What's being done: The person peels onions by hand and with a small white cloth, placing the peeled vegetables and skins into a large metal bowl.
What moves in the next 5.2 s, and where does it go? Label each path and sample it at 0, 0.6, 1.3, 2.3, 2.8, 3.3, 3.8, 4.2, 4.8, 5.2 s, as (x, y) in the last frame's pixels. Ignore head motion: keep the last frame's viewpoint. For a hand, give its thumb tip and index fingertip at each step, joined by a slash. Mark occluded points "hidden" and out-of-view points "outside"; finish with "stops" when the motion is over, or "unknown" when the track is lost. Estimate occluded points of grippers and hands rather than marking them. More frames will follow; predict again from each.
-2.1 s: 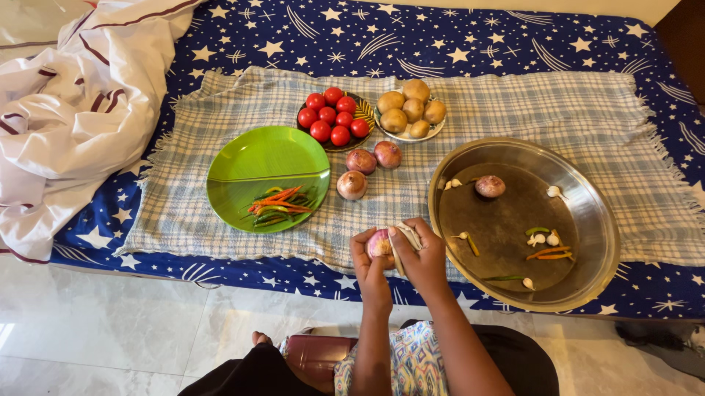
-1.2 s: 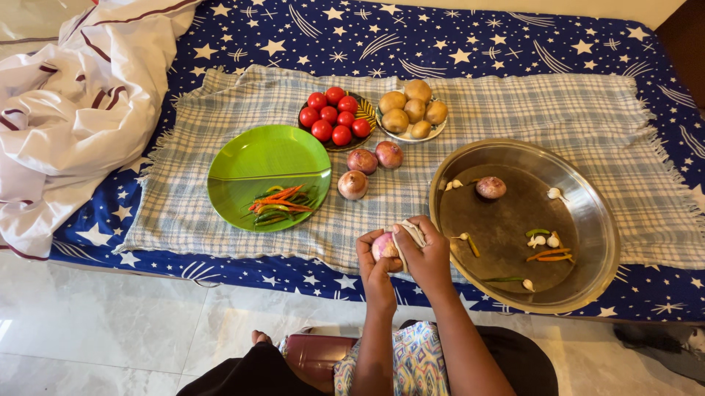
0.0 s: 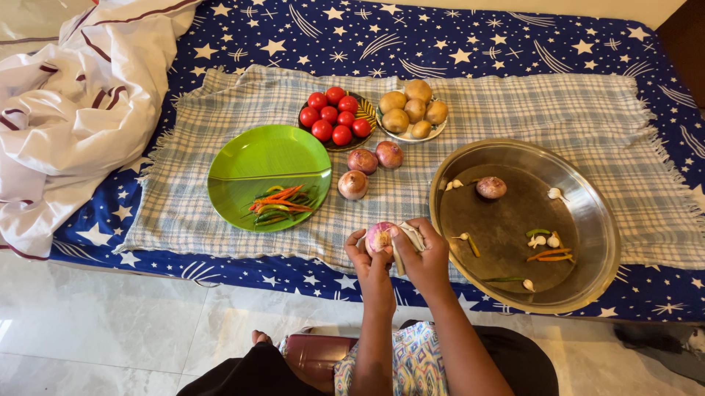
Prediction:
red onion: (381, 240) (394, 256) (386, 245) (387, 267) (385, 260) (378, 245) (377, 253) (383, 265) (387, 258) (380, 249)
small white cloth: (408, 240) (419, 242) (412, 239) (408, 249) (407, 244) (394, 250) (394, 253) (407, 249) (409, 246) (398, 249)
left hand: (384, 248)/(364, 228) (389, 272)/(387, 236) (380, 249)/(375, 233) (385, 265)/(388, 246) (374, 249)/(384, 240) (360, 245)/(381, 234) (359, 246)/(383, 233) (359, 246)/(385, 241) (364, 244)/(387, 236) (359, 243)/(373, 235)
right hand: (394, 231)/(402, 232) (409, 230)/(413, 230) (404, 224)/(406, 228) (395, 239)/(399, 241) (395, 233)/(401, 238) (384, 240)/(391, 240) (387, 241)/(391, 238) (402, 237)/(401, 236) (404, 233)/(405, 233) (390, 240)/(395, 237)

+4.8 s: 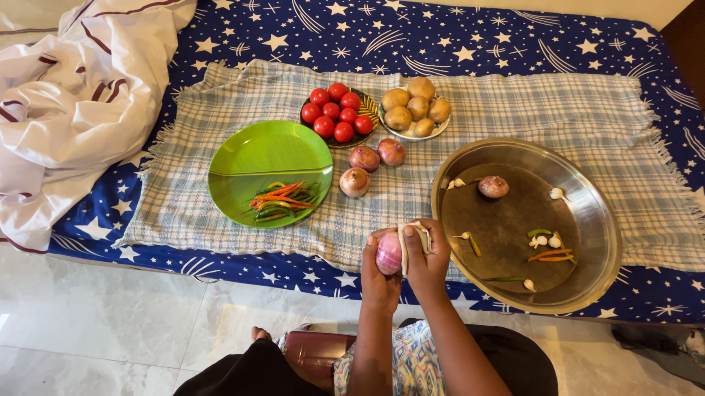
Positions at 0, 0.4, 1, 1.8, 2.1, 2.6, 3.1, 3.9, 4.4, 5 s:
red onion: (390, 253) (383, 244) (378, 259) (379, 253) (374, 249) (386, 262) (392, 265) (369, 252) (386, 253) (387, 240)
small white cloth: (412, 241) (401, 244) (397, 248) (396, 246) (392, 246) (402, 247) (410, 239) (388, 246) (404, 241) (413, 235)
left hand: (367, 238)/(390, 231) (362, 238)/(376, 230) (355, 246)/(380, 236) (356, 241)/(379, 232) (358, 243)/(375, 229) (373, 249)/(390, 244) (370, 247)/(377, 236) (349, 242)/(370, 238) (368, 237)/(385, 234) (392, 239)/(381, 222)
right hand: (408, 228)/(408, 228) (394, 235)/(399, 232) (384, 239)/(395, 238) (386, 235)/(395, 236) (377, 239)/(389, 238) (387, 234)/(398, 239) (399, 227)/(405, 230) (373, 241)/(382, 238) (388, 234)/(395, 235) (406, 223)/(412, 224)

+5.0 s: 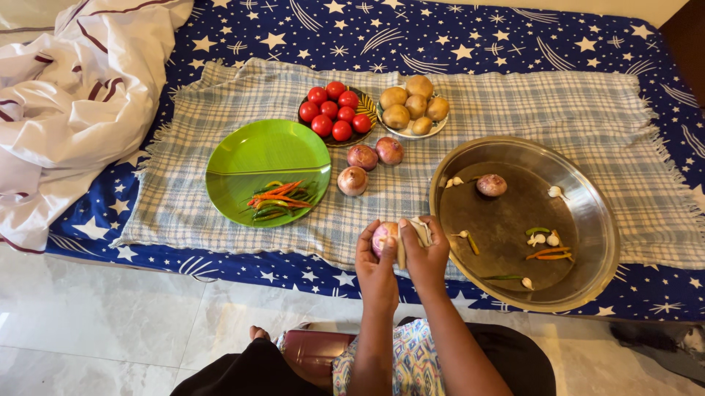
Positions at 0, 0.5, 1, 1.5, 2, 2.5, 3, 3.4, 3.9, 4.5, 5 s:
red onion: (386, 240) (373, 236) (383, 260) (378, 261) (370, 250) (377, 250) (391, 253) (394, 251) (399, 255) (426, 274) (420, 265)
small white cloth: (412, 235) (386, 245) (404, 241) (400, 242) (392, 245) (394, 245) (415, 237) (422, 243) (429, 258) (458, 254) (448, 255)
left hand: (391, 239)/(380, 222) (361, 234)/(369, 226) (366, 245)/(384, 239) (353, 244)/(374, 240) (348, 246)/(368, 229) (359, 241)/(377, 232) (370, 242)/(385, 235) (370, 245)/(391, 240) (374, 249)/(394, 239) (403, 262)/(421, 255) (406, 260)/(409, 246)
right hand: (405, 223)/(411, 224) (369, 240)/(380, 236) (391, 229)/(398, 233) (391, 229)/(393, 233) (383, 232)/(387, 232) (382, 233)/(390, 233) (405, 222)/(406, 227) (418, 226)/(415, 230) (419, 248)/(425, 246) (451, 244)/(448, 245) (443, 243)/(432, 246)

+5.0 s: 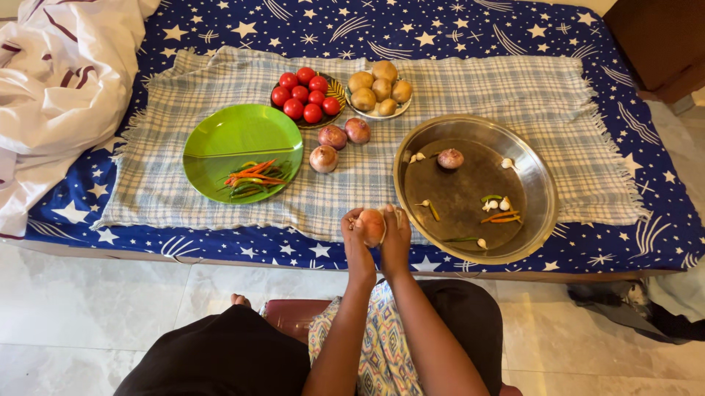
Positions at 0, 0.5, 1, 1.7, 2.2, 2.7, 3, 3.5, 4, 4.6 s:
red onion: (370, 227) (360, 220) (358, 220) (346, 227) (338, 217) (355, 234) (356, 234) (353, 233) (342, 230) (336, 227)
small white cloth: (394, 217) (387, 209) (379, 213) (365, 215) (335, 224) (368, 211) (374, 214) (386, 211) (363, 217) (338, 227)
left hand: (357, 222)/(362, 211) (371, 224)/(347, 210) (354, 227)/(347, 213) (329, 221)/(344, 208) (324, 221)/(330, 211) (342, 222)/(349, 216) (343, 222)/(345, 215) (334, 221)/(341, 217) (320, 221)/(332, 213) (321, 218)/(329, 215)
right hand: (389, 207)/(382, 211) (376, 201)/(376, 202) (383, 200)/(384, 195) (357, 207)/(362, 204) (325, 225)/(331, 215) (361, 203)/(364, 203) (371, 203)/(367, 202) (387, 196)/(383, 192) (352, 213)/(356, 207) (329, 227)/(329, 214)

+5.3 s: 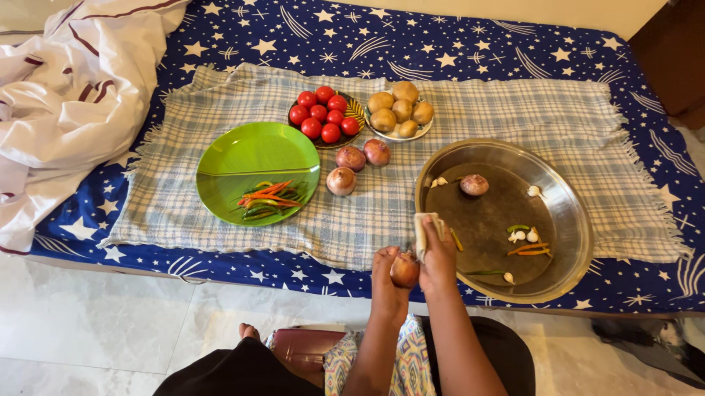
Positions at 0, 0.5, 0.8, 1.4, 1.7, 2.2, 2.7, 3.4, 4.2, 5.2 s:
red onion: (404, 270) (403, 249) (390, 227) (413, 254) (405, 261) (408, 254) (407, 245) (405, 255) (399, 246) (382, 249)
small white cloth: (425, 232) (533, 247) (550, 255) (437, 252) (424, 248) (436, 241) (431, 245) (424, 244) (426, 236) (399, 243)
left hand: (390, 253)/(393, 249) (402, 243)/(389, 239) (373, 218)/(386, 215) (405, 245)/(415, 234) (397, 246)/(406, 246) (378, 247)/(400, 236) (373, 241)/(393, 223) (394, 245)/(402, 235) (371, 244)/(387, 223) (373, 248)/(379, 232)
right hand: (426, 219)/(422, 218) (555, 226)/(540, 229) (571, 245)/(558, 243) (431, 252)/(434, 232) (424, 241)/(417, 231) (438, 233)/(435, 223) (437, 240)/(438, 229) (427, 235)/(423, 228) (429, 224)/(421, 219) (394, 240)/(391, 227)

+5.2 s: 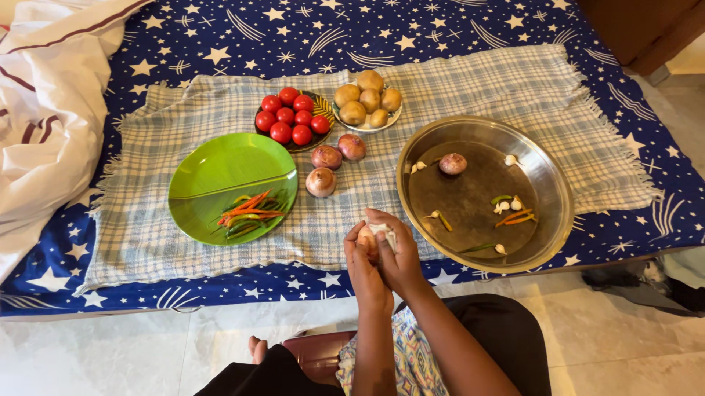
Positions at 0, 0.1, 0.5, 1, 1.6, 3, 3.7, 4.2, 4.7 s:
red onion: (368, 241) (372, 242) (375, 238) (373, 230) (382, 243) (419, 203) (373, 196) (382, 206) (395, 218)
small white cloth: (383, 232) (388, 229) (398, 228) (396, 225) (398, 230) (439, 192) (412, 204) (394, 214) (410, 207)
left hand: (359, 241)/(363, 224) (362, 243)/(367, 225) (357, 238)/(361, 221) (359, 236)/(355, 216) (373, 238)/(378, 222) (404, 200)/(416, 187) (344, 198)/(358, 178) (371, 214)/(375, 196) (385, 218)/(388, 200)
right hand: (377, 230)/(372, 218) (388, 223)/(379, 214) (403, 216)/(379, 215) (399, 218)/(388, 211) (395, 218)/(388, 219) (445, 179)/(439, 179) (418, 194)/(415, 184) (386, 211)/(389, 200) (416, 188)/(405, 191)

